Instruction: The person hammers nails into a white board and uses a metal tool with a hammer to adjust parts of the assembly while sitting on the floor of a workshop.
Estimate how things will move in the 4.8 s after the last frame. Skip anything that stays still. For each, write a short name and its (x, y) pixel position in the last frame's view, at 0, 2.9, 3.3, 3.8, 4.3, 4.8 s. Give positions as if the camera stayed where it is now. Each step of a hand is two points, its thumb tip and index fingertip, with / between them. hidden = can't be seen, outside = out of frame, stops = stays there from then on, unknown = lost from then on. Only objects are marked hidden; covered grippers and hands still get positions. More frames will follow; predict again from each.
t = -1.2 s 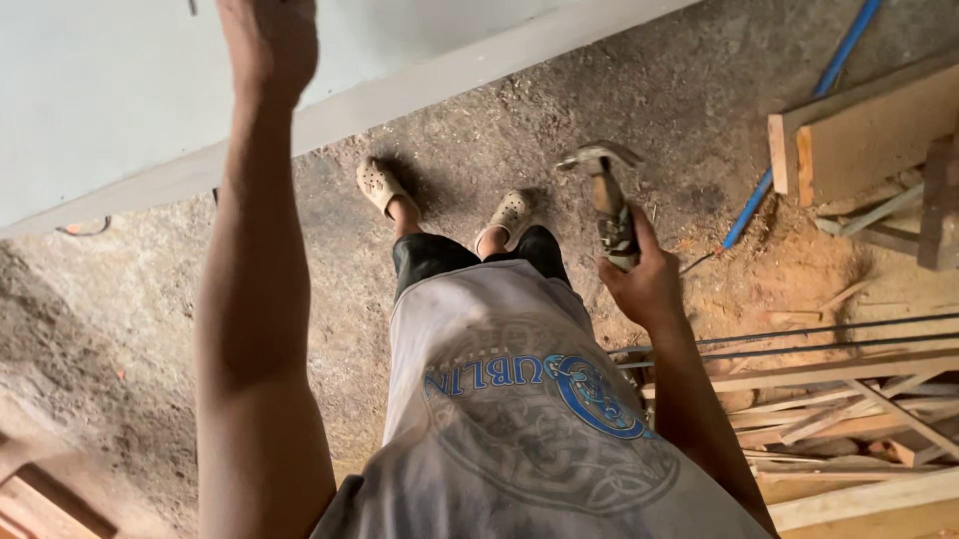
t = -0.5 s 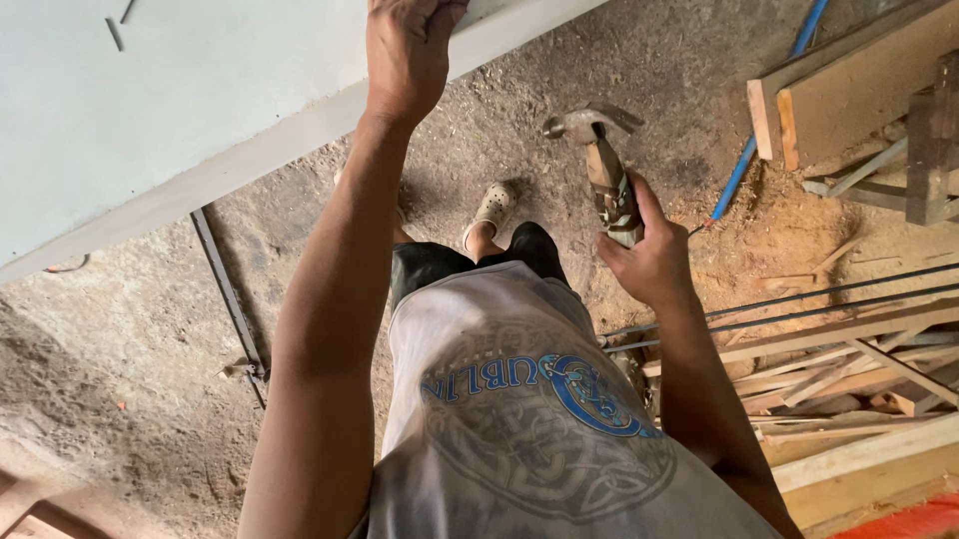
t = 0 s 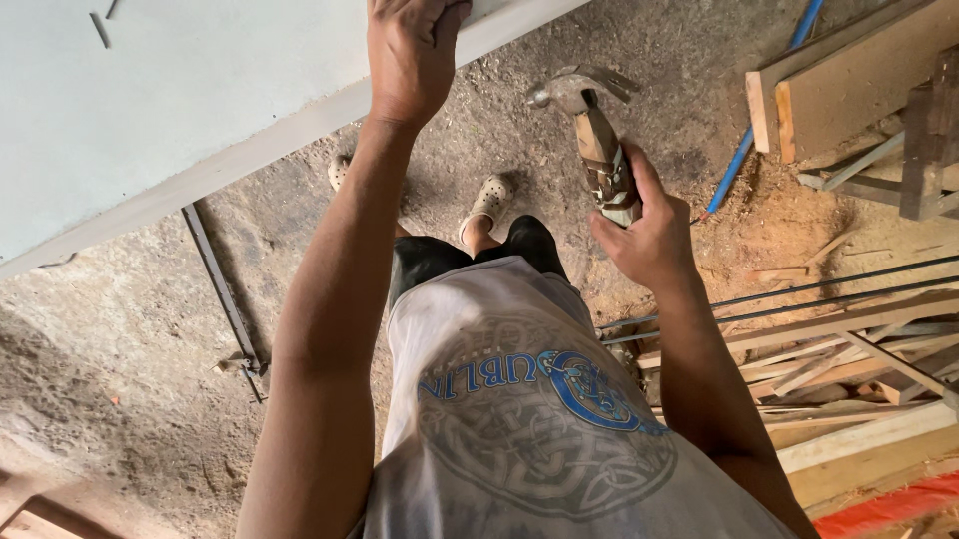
claw hammer with wrapped wooden handle: (599, 145) (524, 39) (547, 43) (563, 68) (781, 118) (869, 23)
right hand: (592, 210)/(626, 139) (545, 121)/(553, 26) (556, 126)/(593, 43) (587, 151)/(611, 53) (778, 179)/(813, 115) (832, 108)/(909, 22)

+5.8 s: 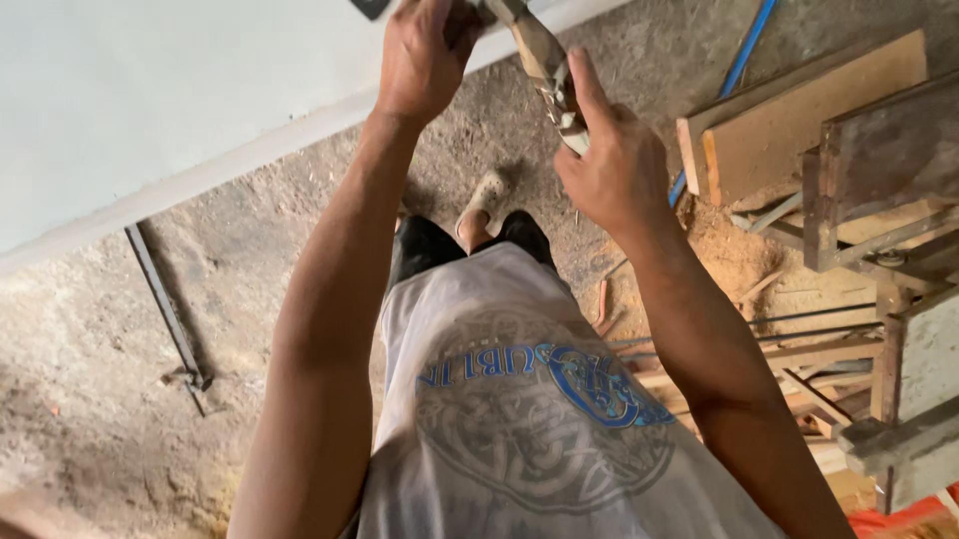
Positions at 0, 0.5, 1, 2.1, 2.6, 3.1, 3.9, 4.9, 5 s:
claw hammer with wrapped wooden handle: (542, 60) (569, 42) (575, 65) (528, 75) (525, 79) (531, 67) (540, 51) (493, 35) (496, 39)
left hand: (474, 18)/(474, 2) outside outside (510, 151)/(515, 96) (592, 126)/(599, 77) (392, 199)/(419, 164) outside outside outside
right hand: (565, 136)/(582, 43) (568, 112)/(614, 34) (575, 121)/(629, 45) (536, 153)/(553, 64) (534, 159)/(559, 65) (530, 153)/(571, 66) (516, 150)/(586, 72) (460, 128)/(528, 48) (461, 133)/(530, 53)

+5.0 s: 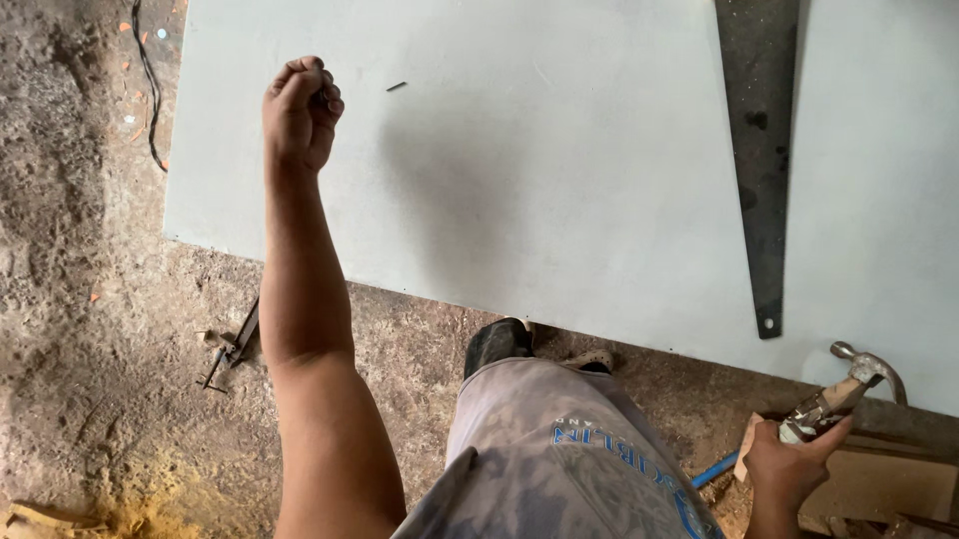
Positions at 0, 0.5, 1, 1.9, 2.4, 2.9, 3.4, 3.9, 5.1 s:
claw hammer with wrapped wooden handle: (836, 398) (837, 392) (838, 442) outside outside outside outside outside outside
left hand: (322, 75)/(323, 65) (387, 74)/(375, 74) (747, 287)/(742, 285) (958, 389)/outside outside outside outside outside (956, 384)/outside
right hand: (764, 423)/(855, 422) (771, 417)/(856, 414) (795, 473)/(868, 462) outside outside outside outside outside outside

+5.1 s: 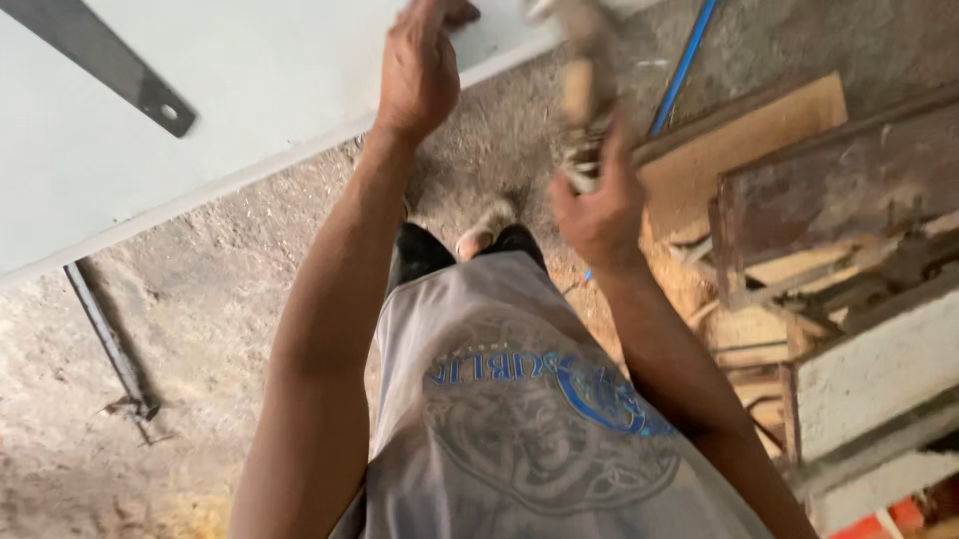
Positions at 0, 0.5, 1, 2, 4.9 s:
claw hammer with wrapped wooden handle: (581, 90) (555, 85) (535, 91) (703, 176) outside
left hand: (434, 24)/outside (430, 37)/outside outside (509, 86)/(510, 94) outside
right hand: (565, 162)/(628, 98) (563, 164)/(602, 101) (543, 164)/(567, 84) (708, 231)/(731, 173) (806, 72)/outside

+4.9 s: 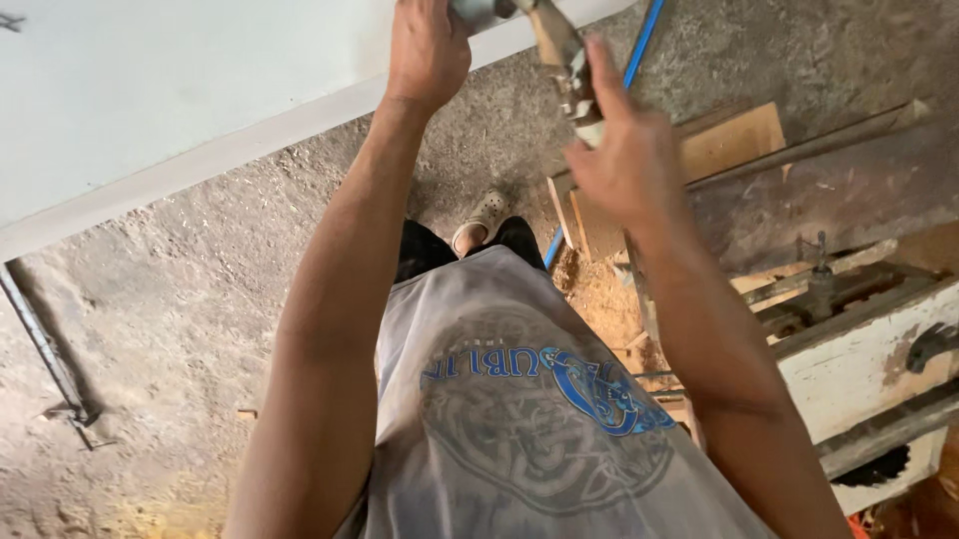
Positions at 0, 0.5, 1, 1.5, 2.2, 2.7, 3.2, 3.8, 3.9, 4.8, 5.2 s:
claw hammer with wrapped wooden handle: (560, 48) (600, 32) (542, 68) (576, 50) (561, 102) (610, 211) (673, 252) (583, 208) (540, 182) (416, 86) (413, 87)
right hand: (578, 144)/(596, 44) (578, 120)/(631, 30) (566, 129)/(604, 41) (575, 135)/(599, 63) (529, 179)/(579, 114) (573, 252)/(613, 222) (642, 285)/(662, 265) (547, 224)/(572, 214) (504, 192)/(528, 186) (391, 93)/(422, 83) (388, 87)/(412, 81)

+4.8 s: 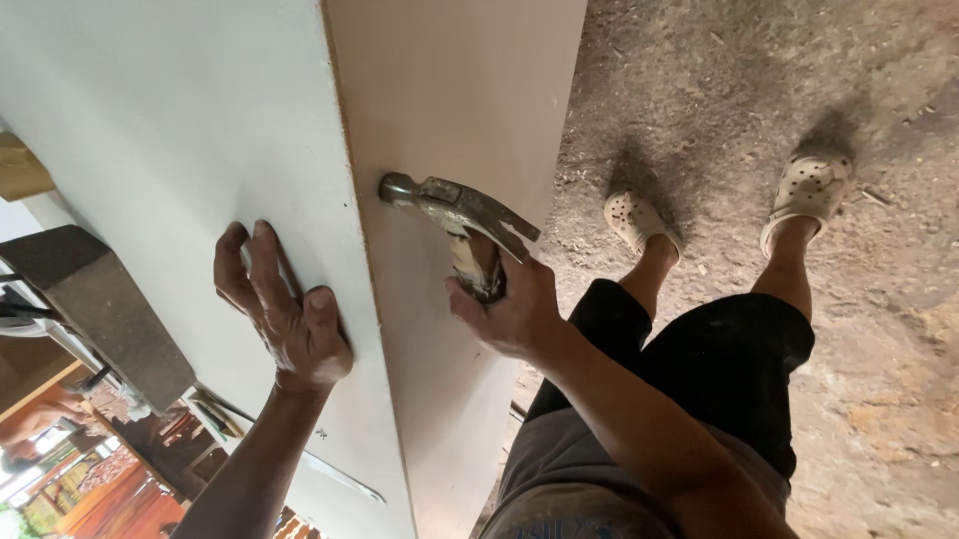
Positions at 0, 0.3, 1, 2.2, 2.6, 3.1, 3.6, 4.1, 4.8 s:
claw hammer with wrapped wooden handle: (469, 240) (473, 237) (469, 248) (472, 248) (582, 238) (796, 426) (901, 396) hidden hidden
left hand: (311, 288)/(259, 221) (315, 288)/(260, 219) (313, 288)/(258, 218) (302, 291)/(245, 223) (304, 287)/(251, 223) (379, 261)/(266, 203) unknown
right hand: (454, 280)/(470, 231) (450, 272)/(464, 238) (454, 274)/(467, 230) (444, 275)/(459, 234) (537, 284)/(562, 247) (736, 444)/(800, 427) (872, 472)/(942, 412) unknown

